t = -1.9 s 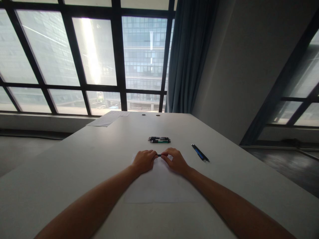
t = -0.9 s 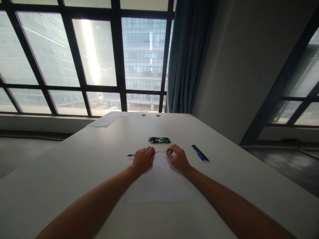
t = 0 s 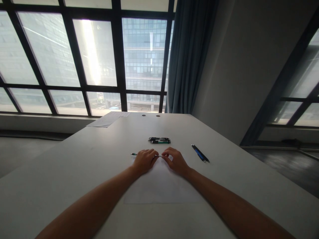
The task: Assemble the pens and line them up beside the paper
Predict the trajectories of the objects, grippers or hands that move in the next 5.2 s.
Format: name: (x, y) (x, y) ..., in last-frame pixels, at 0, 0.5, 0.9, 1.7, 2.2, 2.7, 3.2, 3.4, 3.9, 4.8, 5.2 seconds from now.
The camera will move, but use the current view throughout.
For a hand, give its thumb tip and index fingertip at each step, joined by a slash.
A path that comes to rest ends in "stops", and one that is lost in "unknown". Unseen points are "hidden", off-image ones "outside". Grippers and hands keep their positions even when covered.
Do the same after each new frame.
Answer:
green pen with black grip: (144, 155) (143, 155) (143, 155) (142, 155) (141, 154) (140, 154) (139, 154) (139, 154) (138, 154) (150, 158) (151, 159)
left hand: (158, 157)/(158, 156) (157, 156)/(156, 157) (156, 156)/(156, 157) (157, 157)/(157, 157) (156, 155)/(155, 156) (155, 154)/(154, 155) (153, 152)/(153, 154) (153, 152)/(153, 154) (150, 153)/(152, 150) (147, 154)/(154, 151) (149, 156)/(154, 154)
right hand: (163, 155)/(162, 156) (169, 153)/(168, 153) (171, 152)/(172, 154) (163, 156)/(161, 155) (167, 153)/(167, 154) (171, 149)/(170, 152) (170, 152)/(170, 152) (169, 152)/(168, 153) (170, 154)/(170, 155) (176, 147)/(173, 147) (172, 151)/(171, 150)

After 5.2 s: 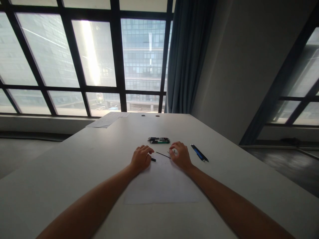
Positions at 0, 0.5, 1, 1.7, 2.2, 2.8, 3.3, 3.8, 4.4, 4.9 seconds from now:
green pen with black grip: (151, 159) (148, 157) (146, 152) (145, 152) (147, 153) (151, 152) stops
thin pen ink refill: (163, 155) (163, 154) (165, 148) (165, 149) (161, 151) hidden hidden hidden hidden hidden
left hand: (148, 156)/(154, 154) (151, 161)/(154, 160) (150, 151)/(153, 150) (152, 151)/(153, 153) (152, 153)/(156, 151) (148, 157)/(158, 146) (148, 159)/(158, 148) stops
right hand: (171, 150)/(170, 150) (169, 156)/(168, 156) (172, 149)/(170, 150) (173, 149)/(171, 150) (167, 152)/(162, 152) (171, 152)/(170, 154) (168, 149)/(166, 152) stops

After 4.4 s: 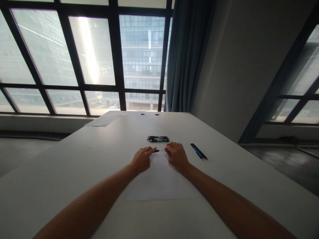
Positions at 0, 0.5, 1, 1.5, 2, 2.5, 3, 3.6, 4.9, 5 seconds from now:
right hand: (167, 149)/(165, 151) (167, 150)/(165, 151) (166, 150)/(164, 152) (165, 151)/(163, 152) (167, 149)/(165, 151) (166, 150)/(164, 152) (163, 152)/(162, 152) (173, 149)/(172, 151) (164, 153)/(162, 153) (163, 153)/(162, 154)

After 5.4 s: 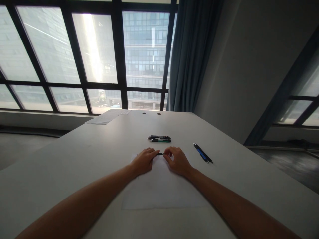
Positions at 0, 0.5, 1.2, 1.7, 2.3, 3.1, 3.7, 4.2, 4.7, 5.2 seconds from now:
green pen with black grip: (154, 155) (153, 155) (153, 155) (155, 155) (157, 149) (174, 154) (173, 154) (180, 147) (180, 152) (183, 150)
left hand: (151, 159)/(161, 151) (152, 159)/(161, 153) (152, 160)/(162, 153) (154, 155)/(161, 152) (156, 153)/(156, 151) (155, 155)/(155, 158) stops
right hand: (164, 154)/(164, 154) (164, 155)/(164, 155) (163, 155)/(163, 156) (165, 152)/(165, 157) (164, 151)/(162, 147) (161, 162)/(170, 162) (159, 166)/(168, 163) (180, 140)/(175, 146) (165, 152)/(167, 155) (172, 155)/(175, 157)

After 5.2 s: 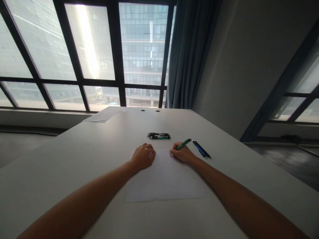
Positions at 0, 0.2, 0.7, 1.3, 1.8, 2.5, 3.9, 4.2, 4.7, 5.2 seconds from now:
green pen with black grip: (182, 146) (182, 146) (181, 149) (166, 146) (175, 144) (204, 149) stops
green pen with black grip: (160, 137) (160, 137) (160, 137) (160, 137) (160, 137) (160, 137) (161, 140) (154, 145) (157, 148) (156, 148)
left hand: (155, 153)/(155, 156) (155, 153)/(155, 156) (155, 153)/(155, 156) (161, 158)/(166, 153) (158, 156)/(167, 152) (157, 157)/(161, 156) (159, 155)/(161, 156) (156, 148)/(157, 143) (157, 149)/(159, 146) (156, 149)/(158, 143)
right hand: (171, 151)/(174, 153) (171, 152)/(175, 153) (170, 145)/(171, 146) (169, 146)/(167, 138) (174, 134)/(174, 130) (201, 143)/(199, 143) (167, 144)/(166, 142) (162, 149)/(163, 148) (173, 140)/(168, 144) (166, 147)/(164, 150)

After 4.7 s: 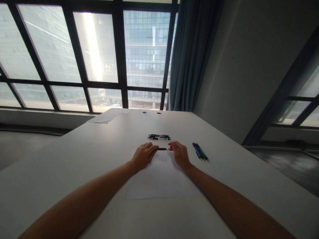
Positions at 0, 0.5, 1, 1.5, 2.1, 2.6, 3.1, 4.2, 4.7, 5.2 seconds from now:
right hand: (173, 142)/(168, 146) (165, 148)/(164, 151) (165, 148)/(166, 155) (164, 150)/(163, 147) (167, 146)/(165, 145) (167, 145)/(165, 145) (163, 149)/(160, 148) (163, 149)/(163, 152) (164, 151)/(163, 150) (167, 148)/(166, 148)

